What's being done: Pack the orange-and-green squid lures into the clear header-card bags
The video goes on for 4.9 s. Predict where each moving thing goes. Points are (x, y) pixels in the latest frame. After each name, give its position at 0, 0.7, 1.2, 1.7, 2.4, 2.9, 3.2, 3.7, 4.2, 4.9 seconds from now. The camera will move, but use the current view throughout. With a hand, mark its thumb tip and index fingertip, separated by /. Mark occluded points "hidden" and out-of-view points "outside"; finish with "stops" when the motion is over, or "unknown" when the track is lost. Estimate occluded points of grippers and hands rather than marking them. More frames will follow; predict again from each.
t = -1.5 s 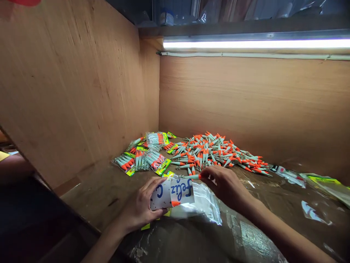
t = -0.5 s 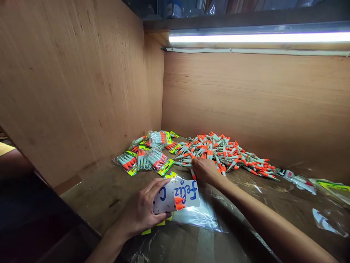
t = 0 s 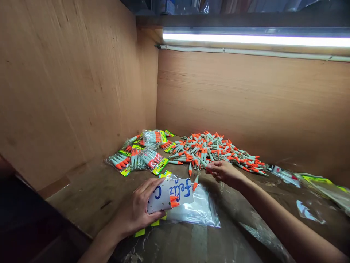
white paper sleeve with blue lettering: (170, 194) (163, 196) (168, 188) (221, 201) (219, 203) (220, 208) (218, 215) (218, 210) (242, 231) (267, 246)
orange-and-green squid lure: (174, 205) (174, 200) (175, 197) (228, 216) (231, 219) (226, 222) (225, 231) (225, 225) (252, 254) outside
orange-and-green squid lure: (173, 199) (174, 194) (174, 191) (228, 209) (231, 212) (226, 215) (225, 223) (224, 218) (252, 245) (282, 260)
orange-and-green squid lure: (195, 183) (175, 194) (173, 186) (227, 202) (230, 205) (226, 208) (225, 217) (224, 211) (251, 236) (280, 251)
orange-and-green squid lure: hidden hidden (214, 234) (275, 215) (230, 194) (225, 202) (225, 210) (223, 204) (250, 227) (278, 243)
orange-and-green squid lure: hidden hidden hidden hidden hidden hidden (176, 143) (198, 142) (265, 224) (273, 234)
left hand: (161, 210)/(166, 180) (162, 212)/(168, 180) (164, 202)/(164, 174) (209, 216)/(220, 182) (217, 221)/(223, 184) (211, 226)/(218, 187) (211, 234)/(219, 194) (211, 232)/(216, 189) (227, 249)/(241, 208) outside/(266, 223)
right hand: (206, 167)/(206, 171) (175, 193)/(178, 194) (216, 232)/(217, 230) (297, 219)/(282, 207) (236, 198)/(233, 197) (210, 161)/(212, 166) (176, 152)/(177, 153) (201, 147)/(201, 145) (282, 229)/(276, 231) (277, 237)/(272, 234)

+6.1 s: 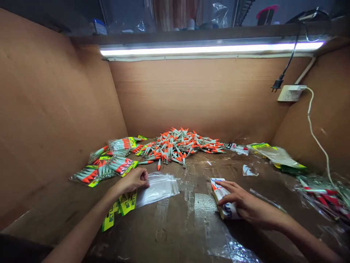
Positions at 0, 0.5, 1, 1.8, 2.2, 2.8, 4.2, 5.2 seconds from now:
white paper sleeve with blue lettering: (224, 199) (234, 199) (226, 199) (225, 205) (230, 214) (220, 208) (233, 205) (236, 216)
clear bag with yellow header card: (153, 190) (173, 193) (184, 196) (181, 188) (183, 188) (177, 200) (187, 184) (200, 189)
left hand: (150, 184)/(147, 182) (183, 185)/(181, 187) (196, 190)/(198, 176) (202, 202)/(200, 200) (202, 205)/(201, 207) (202, 207)/(203, 210) (196, 186)/(199, 185) (213, 215)/(218, 213)
right hand: (234, 206)/(221, 207) (242, 211)/(239, 189) (240, 213)/(231, 190) (238, 221)/(229, 193) (244, 235)/(236, 203) (230, 224)/(223, 195) (247, 223)/(242, 186) (248, 235)/(244, 197)

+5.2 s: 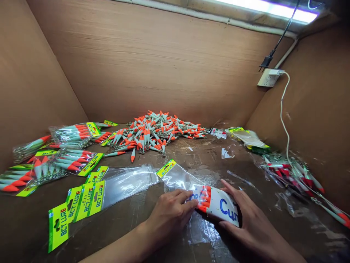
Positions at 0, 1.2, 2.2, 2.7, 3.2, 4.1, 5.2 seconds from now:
white paper sleeve with blue lettering: (215, 203) (215, 207) (205, 202) (201, 198) (199, 200) (185, 149) (128, 135)
clear bag with yellow header card: (180, 181) (182, 180) (172, 183) (175, 186) (176, 188) (172, 182) (154, 158)
left hand: (193, 208)/(199, 204) (184, 196)/(187, 196) (193, 207)/(198, 194) (184, 205)/(182, 180) (187, 208)/(183, 180) (198, 176)/(194, 145) (155, 157)/(154, 134)
right hand: (226, 219)/(224, 184) (226, 226)/(223, 189) (210, 217)/(201, 190) (213, 215)/(207, 188) (207, 217)/(199, 187) (233, 177)/(243, 152) (215, 176)/(213, 161)

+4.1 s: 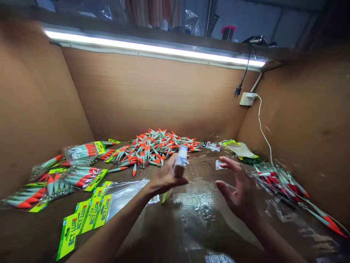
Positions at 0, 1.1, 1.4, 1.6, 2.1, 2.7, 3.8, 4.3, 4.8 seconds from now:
white paper sleeve with blue lettering: (180, 161) (136, 151) (147, 151) (158, 166) (167, 159) (214, 159) stops
clear bag with yellow header card: (170, 188) (156, 167) (161, 173) (167, 202) (169, 206) (170, 205) (182, 193) (183, 197) (185, 200)
left hand: (189, 181)/(187, 157) (156, 167)/(155, 149) (150, 161)/(159, 148) (142, 160)/(168, 157) (146, 165)/(178, 168) (151, 161)/(174, 157) (186, 184)/(184, 186) (185, 185)/(179, 187) (187, 187)/(181, 189)
right hand: (217, 181)/(223, 160) (208, 185)/(205, 171) (207, 183)/(205, 170) (197, 170)/(195, 159) (171, 147)/(171, 134) (178, 193)/(179, 196) (189, 174)/(185, 165) (189, 176)/(186, 172) (190, 177)/(186, 174)

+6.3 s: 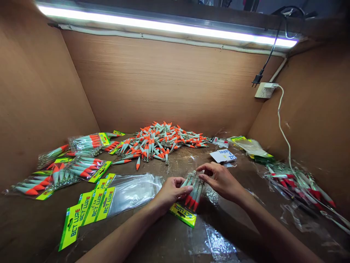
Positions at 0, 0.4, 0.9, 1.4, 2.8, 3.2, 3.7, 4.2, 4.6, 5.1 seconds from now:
clear bag with yellow header card: (189, 198) (190, 202) (191, 206) (187, 203) (190, 207) (191, 204) (191, 203) (190, 203) (192, 206) (188, 198)
left hand: (194, 188)/(190, 189) (193, 187)/(186, 189) (195, 199)/(190, 197) (195, 192)/(190, 194) (197, 195)/(190, 197) (194, 193)/(189, 192) (193, 189)/(187, 190) (193, 188)/(186, 189) (198, 200)/(197, 195) (195, 190)/(194, 187)
right hand: (200, 175)/(197, 173) (201, 176)/(196, 174) (198, 178)/(194, 178) (197, 178)/(192, 177) (196, 181)/(192, 179) (198, 180)/(194, 180) (198, 181)/(194, 180) (198, 181)/(193, 179) (199, 180)/(194, 180) (201, 174)/(201, 177)

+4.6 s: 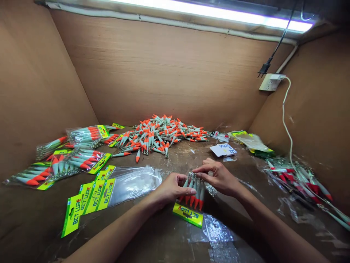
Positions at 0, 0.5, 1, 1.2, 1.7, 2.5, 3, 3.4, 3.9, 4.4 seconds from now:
clear bag with yellow header card: (191, 198) (188, 191) (188, 193) (186, 188) (190, 198) (184, 203) (190, 194) (193, 197) (190, 207) (190, 209)
left hand: (197, 192)/(196, 188) (194, 182)/(193, 180) (194, 185)/(193, 183) (192, 181)/(192, 180) (188, 168)/(192, 170) (185, 171)/(189, 176) (183, 164)/(184, 161) (188, 168)/(191, 167) (190, 193)/(193, 176) (188, 192)/(191, 183)
right hand: (198, 173)/(194, 173) (200, 168)/(200, 170) (200, 170)/(196, 170) (199, 164)/(200, 149) (195, 169)/(192, 171) (183, 161)/(183, 164) (263, 145)/(252, 145) (194, 170)/(192, 170) (193, 179)/(191, 179) (198, 184)/(191, 183)

